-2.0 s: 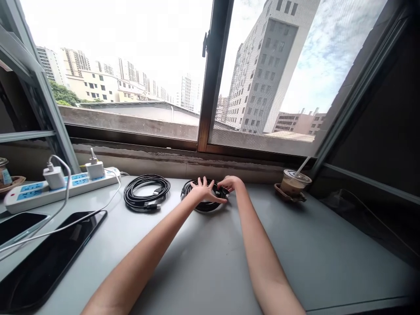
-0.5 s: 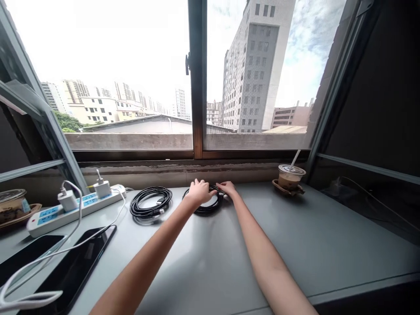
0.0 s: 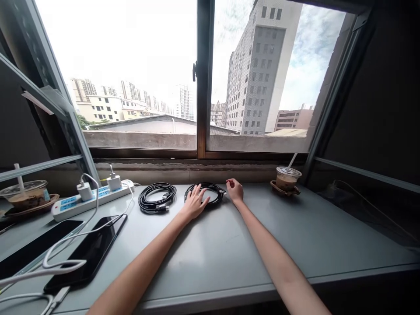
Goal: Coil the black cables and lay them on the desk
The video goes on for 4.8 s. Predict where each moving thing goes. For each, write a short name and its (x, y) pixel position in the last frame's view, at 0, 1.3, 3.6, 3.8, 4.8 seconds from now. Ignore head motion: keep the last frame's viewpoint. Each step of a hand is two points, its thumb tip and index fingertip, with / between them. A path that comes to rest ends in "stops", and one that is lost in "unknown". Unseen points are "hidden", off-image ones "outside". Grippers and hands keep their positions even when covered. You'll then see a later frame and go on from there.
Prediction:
black coiled cable: (157, 195) (146, 184) (194, 248) (194, 248) (197, 244)
left hand: (209, 198)/(207, 189) (162, 172)/(158, 170) unknown
right hand: (226, 182)/(227, 182) (233, 184)/(232, 184) (227, 189)/(227, 189) (228, 190)/(229, 190) (215, 239)/(221, 221)

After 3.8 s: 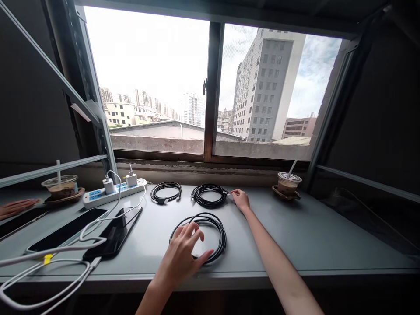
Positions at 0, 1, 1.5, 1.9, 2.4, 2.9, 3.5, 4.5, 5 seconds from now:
black coiled cable: (199, 239) (203, 236) (207, 248) (218, 263) (224, 250) (201, 196) (207, 165) (195, 144) (209, 157)
left hand: (209, 246)/(204, 243) (215, 253)/(220, 250) (205, 283)/(218, 284) outside/(222, 312) outside (198, 161)/(181, 215) (218, 138)/(229, 141) (165, 119)/(174, 139) (168, 123)/(171, 140)
right hand: (232, 191)/(232, 191) (218, 230)/(224, 217) (222, 231)/(219, 227) (238, 245)/(231, 230) (245, 207)/(232, 200) (238, 187)/(228, 180) (212, 171)/(201, 168) (230, 128)/(226, 127) unknown

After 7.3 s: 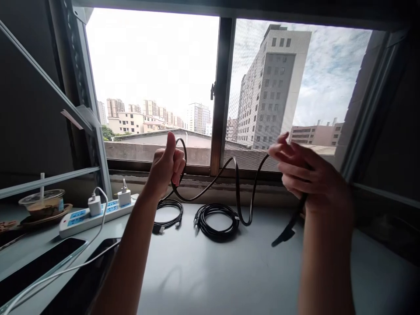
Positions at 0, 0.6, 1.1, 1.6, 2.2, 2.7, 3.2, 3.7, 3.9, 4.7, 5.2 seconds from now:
black coiled cable: (230, 179) (223, 181) (225, 183) (234, 173) (219, 172) (238, 191) (239, 178) (233, 165) (229, 165) (226, 168) (216, 169)
left hand: (169, 131)/(172, 167) (225, 158)/(214, 198) (248, 184)/(234, 205) (233, 175)/(220, 150) (203, 154)/(189, 171) (220, 169)/(214, 182) (241, 190)/(244, 222) (215, 155)/(214, 156) (220, 155)/(210, 153) (214, 155)/(196, 178) (198, 140)/(183, 169)
right hand: (291, 146)/(267, 141) (235, 156)/(228, 165) (230, 160)/(229, 159) (230, 158)/(226, 146) (237, 164)/(238, 145) (242, 163)/(237, 154) (245, 155)/(240, 139) (250, 160)/(253, 150) (248, 163)/(253, 147) (241, 160)/(238, 156) (225, 177)/(226, 190)

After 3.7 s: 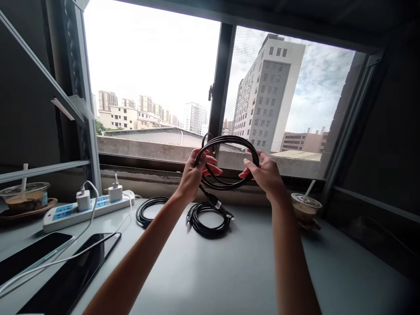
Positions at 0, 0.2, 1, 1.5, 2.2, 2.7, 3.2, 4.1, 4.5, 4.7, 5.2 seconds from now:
black coiled cable: (226, 164) (224, 163) (221, 163) (211, 166) (220, 187) (206, 174) (219, 186) (216, 214) (212, 213) (213, 212) (214, 215)
left hand: (210, 152)/(209, 154) (215, 153)/(206, 150) (210, 152)/(192, 172) (195, 137)/(179, 164) (211, 153)/(201, 176) (191, 147)/(184, 164) (210, 177)/(207, 179) (207, 203)/(206, 197) (222, 219)/(223, 212) (223, 217)/(225, 215) (223, 209)/(224, 209)
right hand: (242, 159)/(246, 151) (241, 162)/(246, 148) (234, 158)/(232, 155) (219, 172)/(219, 185) (228, 164)/(228, 157) (222, 170)/(222, 149) (231, 180)/(230, 170) (225, 203)/(227, 206) (219, 203)/(219, 202) (222, 200)/(218, 197) (219, 198)/(217, 199)

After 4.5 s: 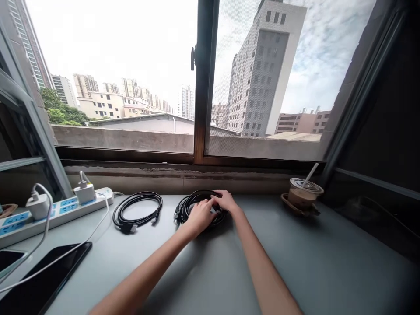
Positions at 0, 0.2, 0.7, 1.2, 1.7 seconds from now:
left hand: (215, 213)/(216, 205) (215, 212)/(218, 208) (215, 203)/(216, 202) (218, 216)/(220, 207) (197, 231)/(201, 217)
right hand: (211, 196)/(211, 194) (214, 191)/(209, 189) (211, 190)/(209, 191) (210, 188)/(209, 188) (217, 190)/(216, 190)

